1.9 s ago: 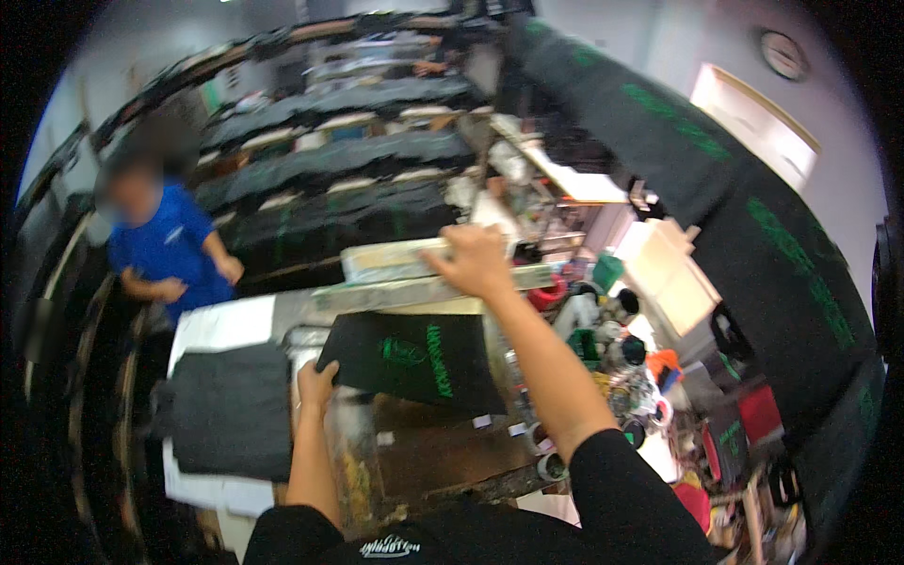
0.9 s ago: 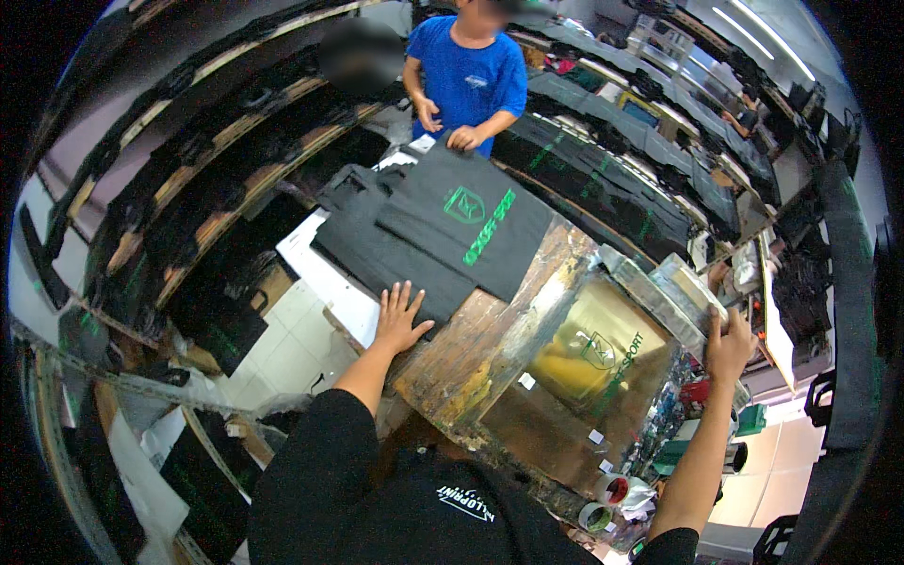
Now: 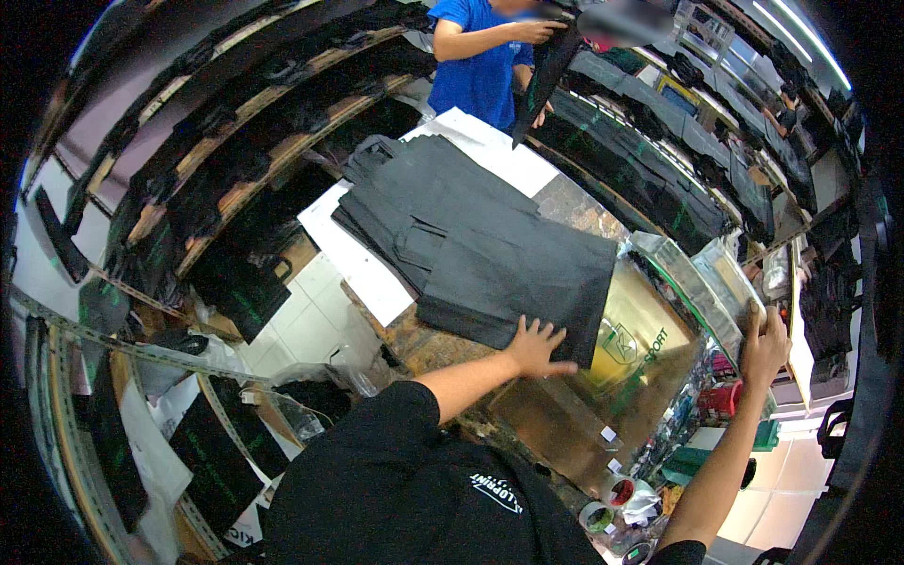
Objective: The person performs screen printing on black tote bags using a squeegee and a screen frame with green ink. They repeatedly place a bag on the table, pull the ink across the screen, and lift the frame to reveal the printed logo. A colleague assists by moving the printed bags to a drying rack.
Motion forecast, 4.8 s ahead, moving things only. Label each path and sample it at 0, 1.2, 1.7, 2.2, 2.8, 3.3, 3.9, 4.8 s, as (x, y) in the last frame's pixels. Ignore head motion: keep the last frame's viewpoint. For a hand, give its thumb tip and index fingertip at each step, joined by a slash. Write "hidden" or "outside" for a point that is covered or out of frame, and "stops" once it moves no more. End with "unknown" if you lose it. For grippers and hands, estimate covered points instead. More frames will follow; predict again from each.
screen printing frame with green ink: (692, 294) (698, 299) (693, 292) (718, 319) (711, 314) (647, 352) (635, 349) (632, 351)
wooden squeegee: (732, 287) (746, 278) (726, 276) (730, 280) (730, 283) (622, 368) (622, 346) (652, 291)
black tote bag: (516, 282) (521, 295) (563, 298) (591, 324) (623, 354) (568, 279) stops
left hand: (572, 369)/(562, 331) (541, 405)/(548, 350) (563, 409)/(576, 360) unknown
right hand: (754, 311)/(767, 312) (763, 300)/(773, 294) (750, 299)/(761, 309) (748, 295)/(757, 313) (746, 298)/(757, 316) (630, 406)/(653, 382) (643, 369)/(645, 356) (666, 307)/(668, 298)

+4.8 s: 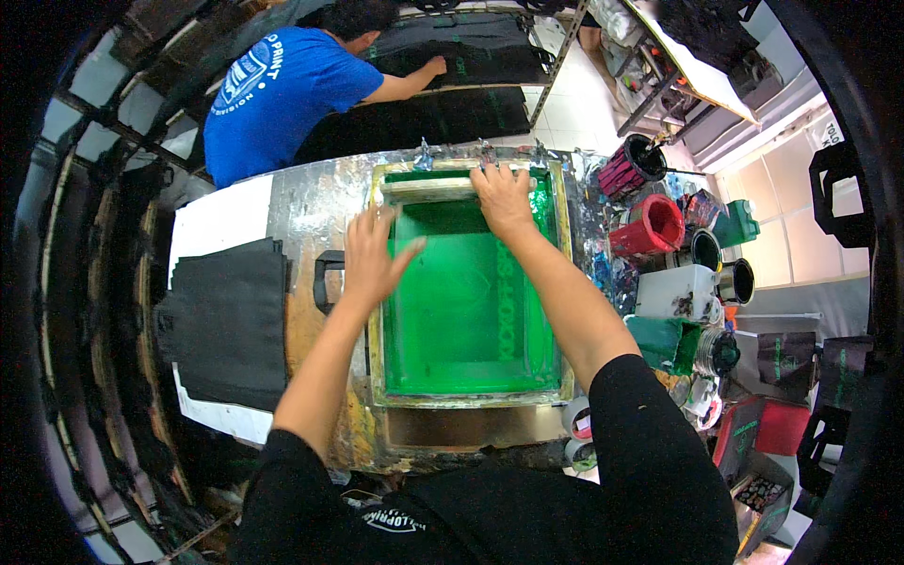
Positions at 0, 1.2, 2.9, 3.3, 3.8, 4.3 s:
screen printing frame with green ink: (470, 287) (470, 287) (460, 252) (463, 229) (458, 230) (450, 207)
wooden squeegee: (452, 188) (463, 358) (437, 201) (429, 175) (423, 187) (473, 175)
black tote bag: (329, 278) (329, 278) (472, 295) (448, 290) (282, 253) (254, 237)
left hand: (421, 242)/(394, 216) (450, 379)/(426, 352) (401, 354)/(368, 334) (340, 301)/(335, 291) (186, 310)/(180, 318) (288, 374)/(261, 354)
right hand: (483, 188)/(477, 177) (502, 364)/(496, 350) (489, 211)/(564, 199) (482, 173)/(565, 171) (471, 202)/(536, 173) (545, 192)/(588, 173)

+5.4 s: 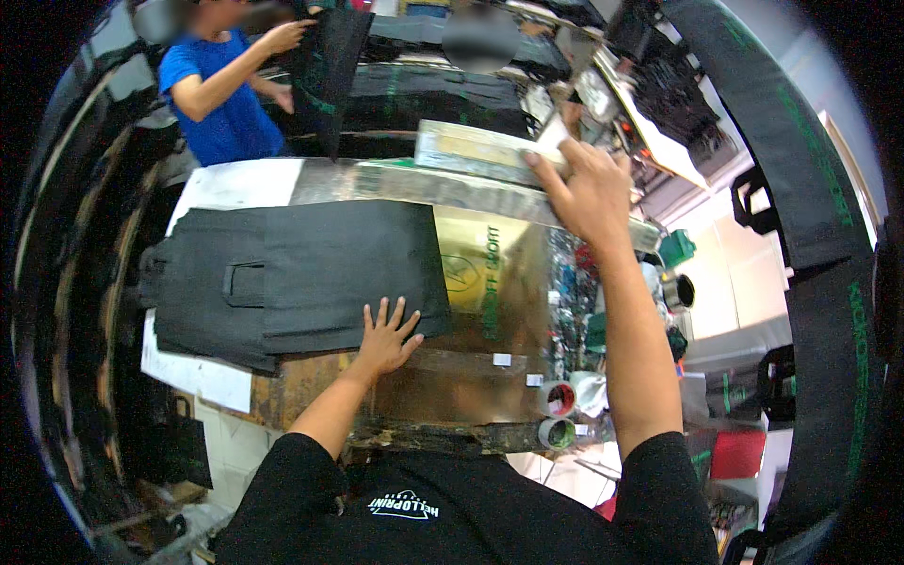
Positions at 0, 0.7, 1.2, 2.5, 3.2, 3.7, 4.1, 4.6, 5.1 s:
screen printing frame with green ink: (494, 196) (503, 195) (491, 196) (464, 271) (465, 271) (461, 280) (468, 271) stops
wooden squeegee: (494, 153) (493, 150) (492, 152) (462, 297) (461, 254) (454, 198) (463, 189) (462, 192) (460, 220)
black tote bag: (356, 275) (460, 282) (460, 278) (357, 258) stops
left hand: (422, 339)/(417, 313) (522, 370)/(516, 335) (496, 395)/(491, 349) (350, 338)/(382, 339) (353, 351)/(375, 363) (354, 356)/(381, 383) (396, 272)/(379, 279) (444, 197)/(425, 184) (441, 227)/(423, 216)
right hand: (529, 160)/(567, 169) (522, 154)/(558, 156) (525, 160)/(560, 164) (494, 325)/(502, 290) (487, 273)/(487, 245) (477, 217)/(480, 189) (481, 197)/(480, 177) (478, 198)/(474, 188) (481, 225)/(478, 219)

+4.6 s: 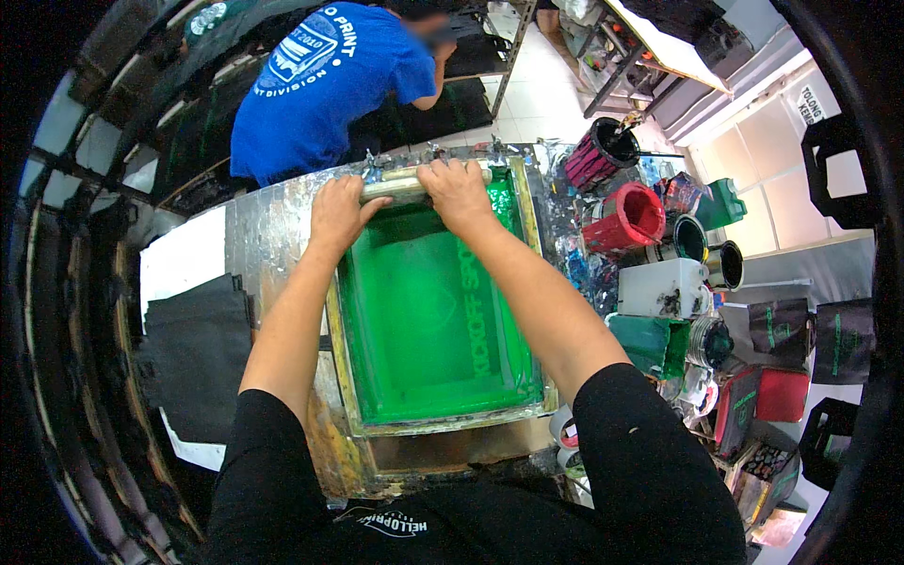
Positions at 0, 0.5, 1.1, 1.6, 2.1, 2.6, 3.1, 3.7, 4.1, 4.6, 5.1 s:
screen printing frame with green ink: (438, 297) (438, 297) (438, 297) (438, 297) (438, 303) (425, 309) (419, 273) (419, 260) (428, 269) (441, 256) (434, 240)
wooden squeegee: (410, 185) (414, 227) (435, 366) (435, 389) (438, 405) (379, 351) (327, 282) (330, 271) (363, 290) (370, 283) (361, 264)
black tote bag: (323, 343) (323, 343) (323, 343) (323, 343) (323, 343) (323, 343) (443, 301) (305, 291) (232, 280) stops
left hand: (387, 201)/(359, 192) (393, 244)/(366, 238) (418, 377)/(392, 373) (412, 417)/(368, 384) (376, 419)/(345, 392) (313, 401)/(247, 357) (369, 373)/(337, 359) (188, 355)/(192, 348) (241, 385)/(218, 382) (265, 401)/(249, 385) (244, 377)/(250, 374)
right hand: (434, 186)/(425, 174) (444, 226)/(439, 219) (472, 361)/(465, 355) (475, 389)/(465, 373) (471, 414)/(458, 397) (423, 372)/(478, 325) (382, 292)/(479, 230) (384, 274)/(482, 226) (413, 307)/(499, 261) (422, 303)/(498, 258) (415, 276)/(497, 239)

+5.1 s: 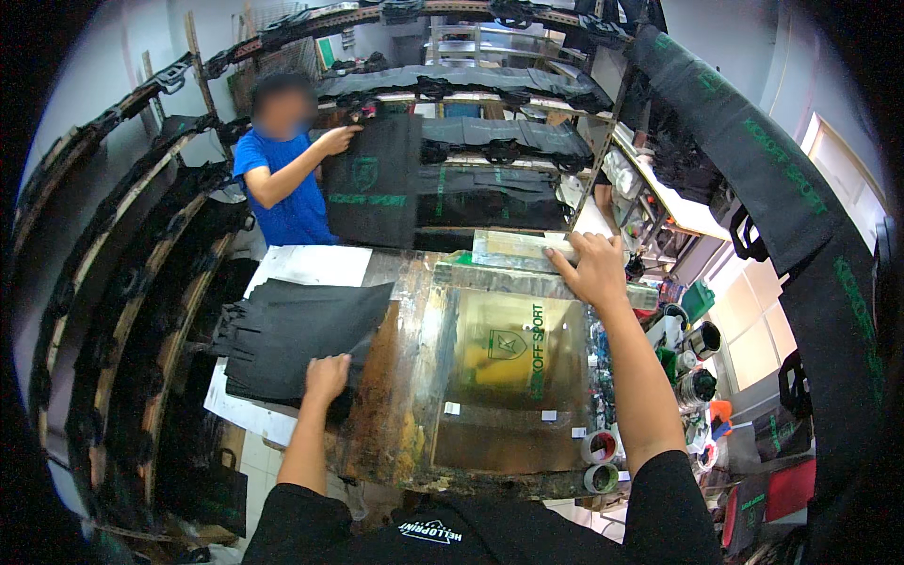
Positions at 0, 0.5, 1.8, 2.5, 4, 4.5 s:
screen printing frame with green ink: (537, 280) (529, 283) (527, 271) (515, 340) (507, 361) (511, 344)
wooden squeegee: (528, 251) (526, 248) (521, 235) (510, 366) (501, 280) (504, 281)
black tote bag: (304, 336) (444, 355) (511, 351) (416, 333) stops
left hand: (348, 357)/(345, 364) (497, 401)/(495, 379) (550, 415)/(537, 389) (426, 392)/(448, 399) (423, 416)/(441, 447) (495, 284)/(479, 266)
right hand: (551, 253)/(575, 252) (549, 249)/(573, 245) (548, 237)/(573, 237) (538, 383)/(539, 354) (519, 292)/(518, 267) (523, 284)/(519, 277)

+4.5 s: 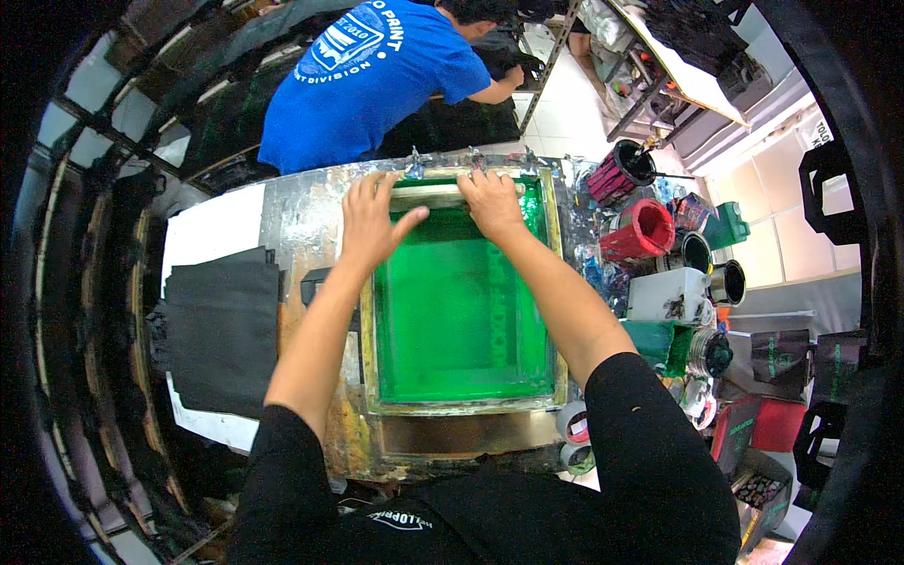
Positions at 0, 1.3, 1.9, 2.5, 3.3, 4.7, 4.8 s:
screen printing frame with green ink: (462, 290) (462, 290) (462, 290) (462, 290) (471, 232) (476, 244) (473, 243)
wooden squeegee: (442, 192) (451, 379) (452, 367) (450, 372) (429, 216) (439, 239) (437, 241)
left hand: (420, 214)/(392, 188) (442, 392)/(411, 384) (415, 404)/(363, 371) (395, 402)/(365, 371) (351, 312)/(284, 272) (270, 355)/(239, 344) (272, 365)/(242, 353)
right hand: (471, 194)/(464, 183) (489, 377)/(481, 367) (495, 378)/(478, 354) (492, 383)/(474, 363) (490, 241)/(541, 207) (498, 255)/(547, 229) (494, 257)/(544, 228)

